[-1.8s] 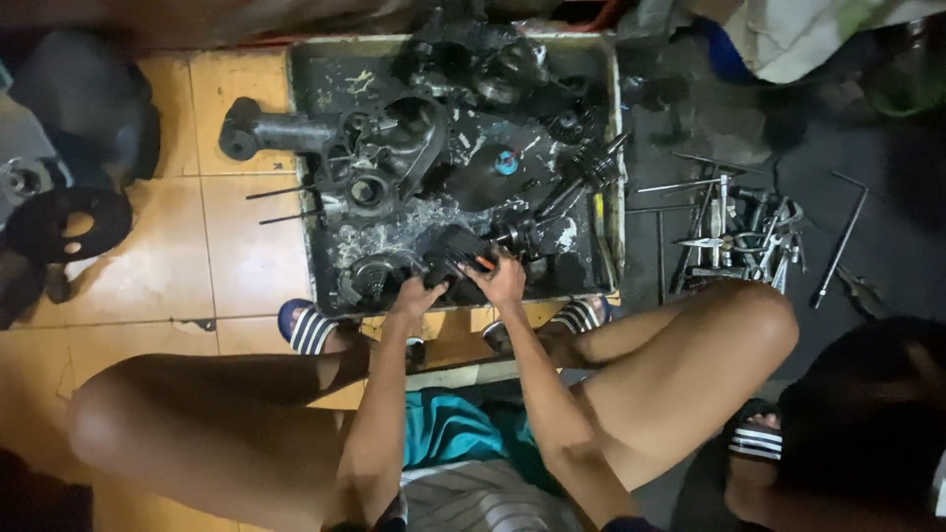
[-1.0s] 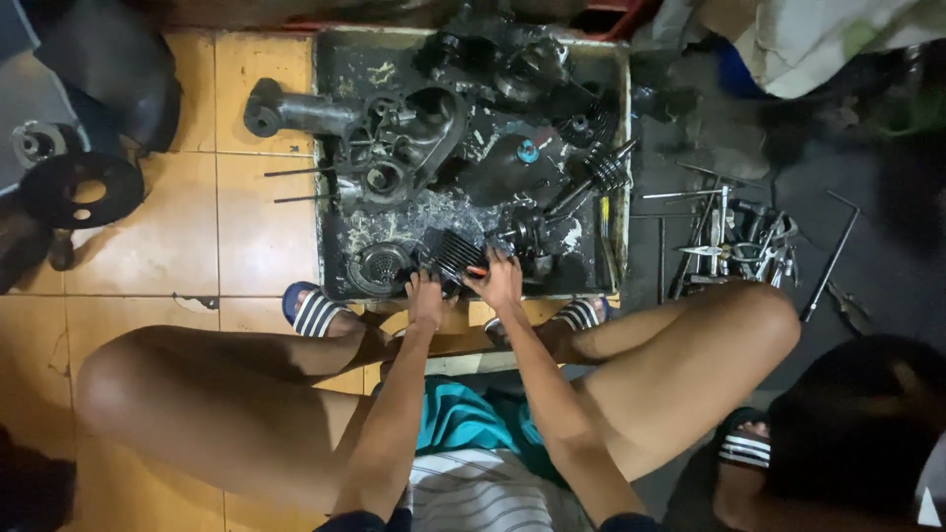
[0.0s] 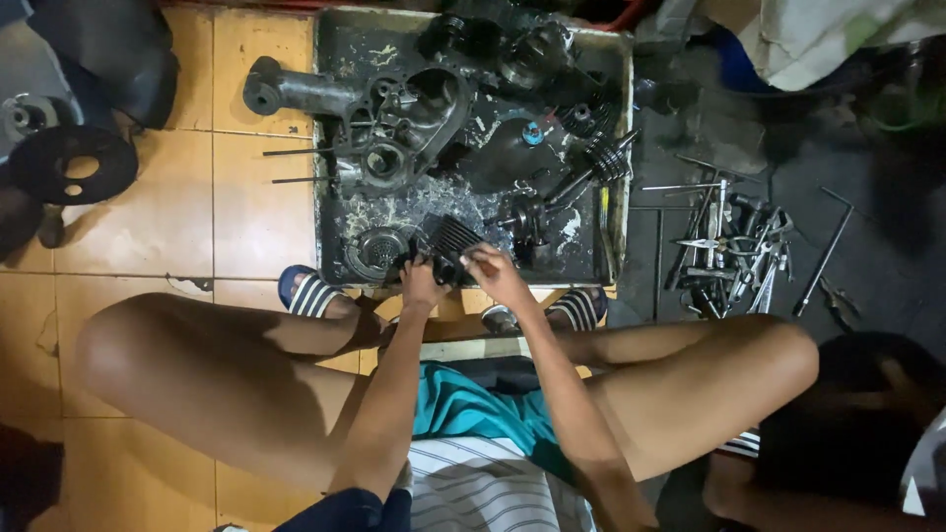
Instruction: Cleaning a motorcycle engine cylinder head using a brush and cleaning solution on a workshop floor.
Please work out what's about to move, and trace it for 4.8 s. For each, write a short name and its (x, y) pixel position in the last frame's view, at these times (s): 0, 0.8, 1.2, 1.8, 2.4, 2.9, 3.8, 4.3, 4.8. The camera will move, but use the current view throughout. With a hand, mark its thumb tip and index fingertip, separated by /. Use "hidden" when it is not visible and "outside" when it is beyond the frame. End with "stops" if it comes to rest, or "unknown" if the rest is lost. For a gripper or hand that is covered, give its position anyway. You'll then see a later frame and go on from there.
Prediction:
small cleaning brush with orange on its handle: (471, 257) (466, 266) (468, 264) (456, 261) (474, 269) (481, 275) (487, 278) stops
left hand: (452, 286)/(434, 263) (440, 279)/(421, 251) (435, 266)/(428, 241) (429, 263)/(432, 251) (432, 252)/(427, 248) (438, 250)/(427, 248) (439, 250)/(430, 251) (432, 247)/(425, 248) (425, 242)/(417, 242)
right hand: (461, 260)/(459, 264) (462, 277)/(459, 274) (462, 277)/(461, 272) (452, 274)/(450, 266) (472, 281)/(471, 276) (475, 287)/(474, 283) (475, 290)/(479, 280) (482, 289)/(483, 286) (487, 285)/(487, 284)

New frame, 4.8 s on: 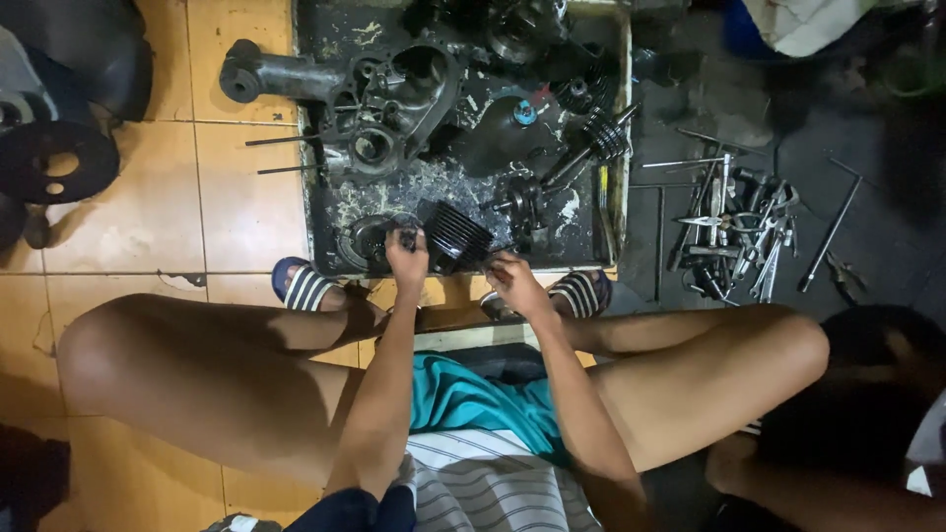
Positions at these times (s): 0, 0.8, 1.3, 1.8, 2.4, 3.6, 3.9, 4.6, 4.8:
small cleaning brush with orange on its handle: (486, 263) (493, 255) (497, 253) (484, 244) (482, 246) (471, 235) (460, 221) (449, 217) (461, 223)
left hand: (419, 230)/(411, 230) (447, 234)/(433, 217) (448, 237)/(432, 220) stops
right hand: (483, 273)/(483, 272) (485, 262)/(487, 256) (491, 257)/(489, 258) (476, 254)/(474, 250) (479, 251)/(476, 250) (464, 243)/(465, 243) (453, 227)/(458, 229) (433, 224)/(451, 225) (455, 227)/(466, 239)

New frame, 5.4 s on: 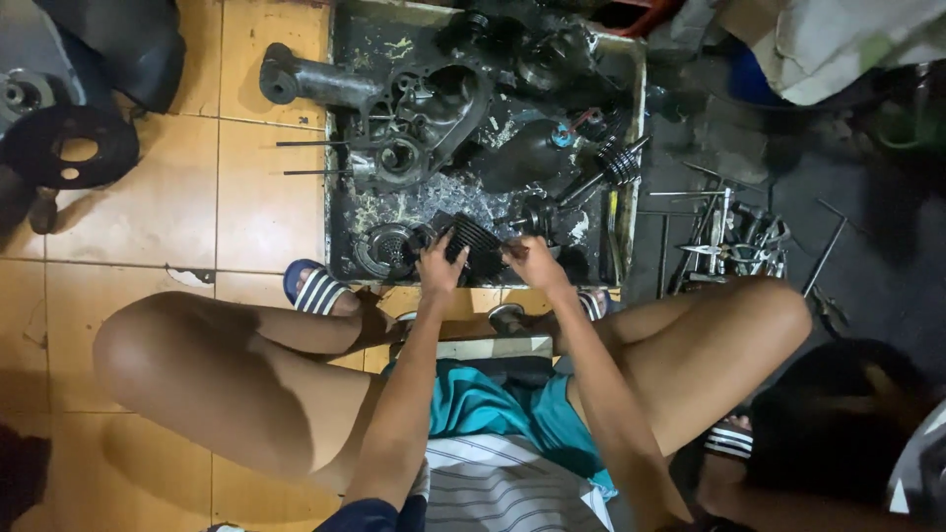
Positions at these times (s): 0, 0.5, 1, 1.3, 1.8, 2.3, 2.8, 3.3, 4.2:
small cleaning brush with orange on its handle: (503, 248) (505, 257) (505, 264) (505, 264) (518, 269) (512, 278) stops
right hand: (499, 257)/(511, 254) (499, 261)/(496, 257) (498, 274)/(503, 266) (507, 270)/(508, 267) (519, 277)/(522, 273) (507, 288)/(513, 278) (493, 289)/(498, 281) stops

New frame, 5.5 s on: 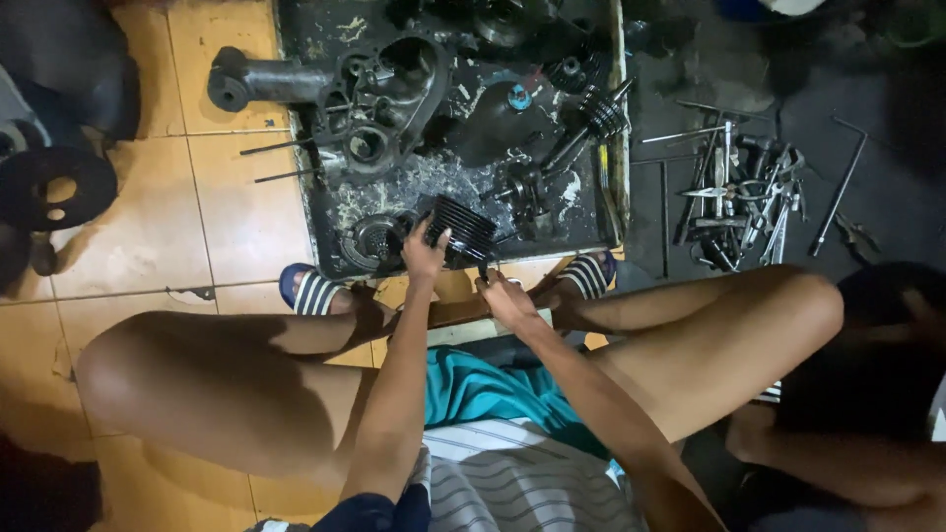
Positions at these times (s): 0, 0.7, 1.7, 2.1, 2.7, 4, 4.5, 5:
small cleaning brush with orange on its handle: (483, 272) (516, 252) (512, 259) (509, 258) (508, 254) (492, 229) (469, 215) (447, 211)
right hand: (494, 301)/(478, 284) (522, 245)/(526, 244) (520, 255)/(526, 253) (518, 258)/(520, 253) (518, 253)/(520, 248) (479, 236)/(486, 231) (457, 219)/(464, 213) (440, 217)/(441, 212)

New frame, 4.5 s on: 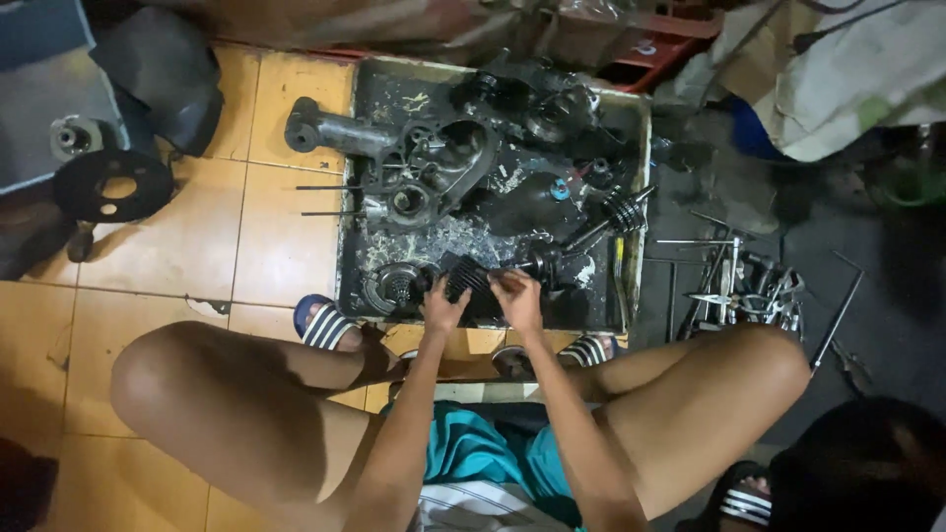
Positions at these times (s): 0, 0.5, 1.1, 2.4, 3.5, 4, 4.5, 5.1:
small cleaning brush with orange on its handle: (495, 279) (476, 271) (481, 272) (495, 294) (518, 307) (521, 305) (511, 313) (492, 322)
right hand: (484, 281)/(491, 277) (468, 276)/(470, 272) (475, 273)/(474, 269) (483, 299)/(485, 294) (509, 317)/(516, 305) (518, 309)/(520, 301) (501, 320)/(505, 310) (487, 337)/(483, 329)

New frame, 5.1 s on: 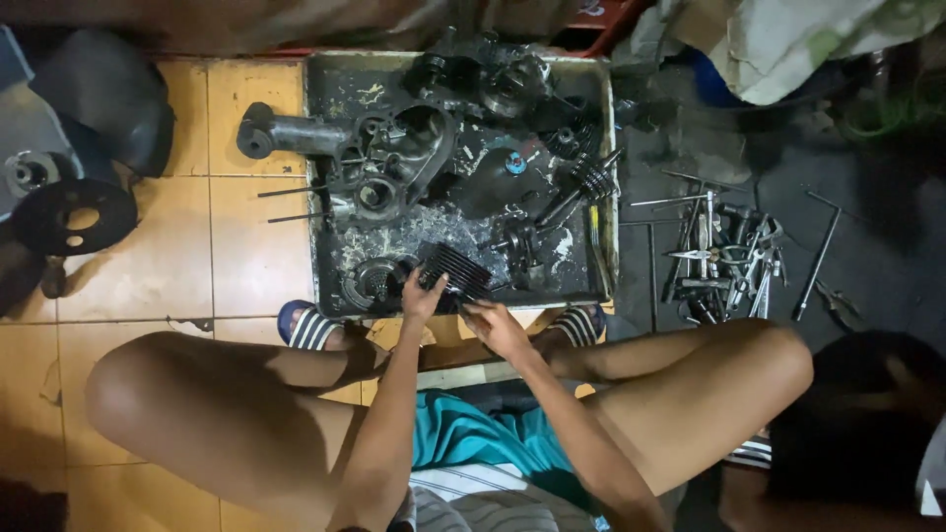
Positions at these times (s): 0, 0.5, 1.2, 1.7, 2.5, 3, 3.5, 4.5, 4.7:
small cleaning brush with orange on its handle: (467, 304) (464, 309) (468, 311) (466, 311) (468, 311) (467, 310) (468, 309) (495, 286) (496, 283)
right hand: (463, 320)/(459, 313) (463, 324)/(459, 320) (471, 336)/(460, 319) (463, 328)/(455, 320) (471, 337)/(457, 326) (470, 331)/(461, 323) (468, 330)/(462, 325) (484, 290)/(491, 283) (485, 286)/(491, 282)

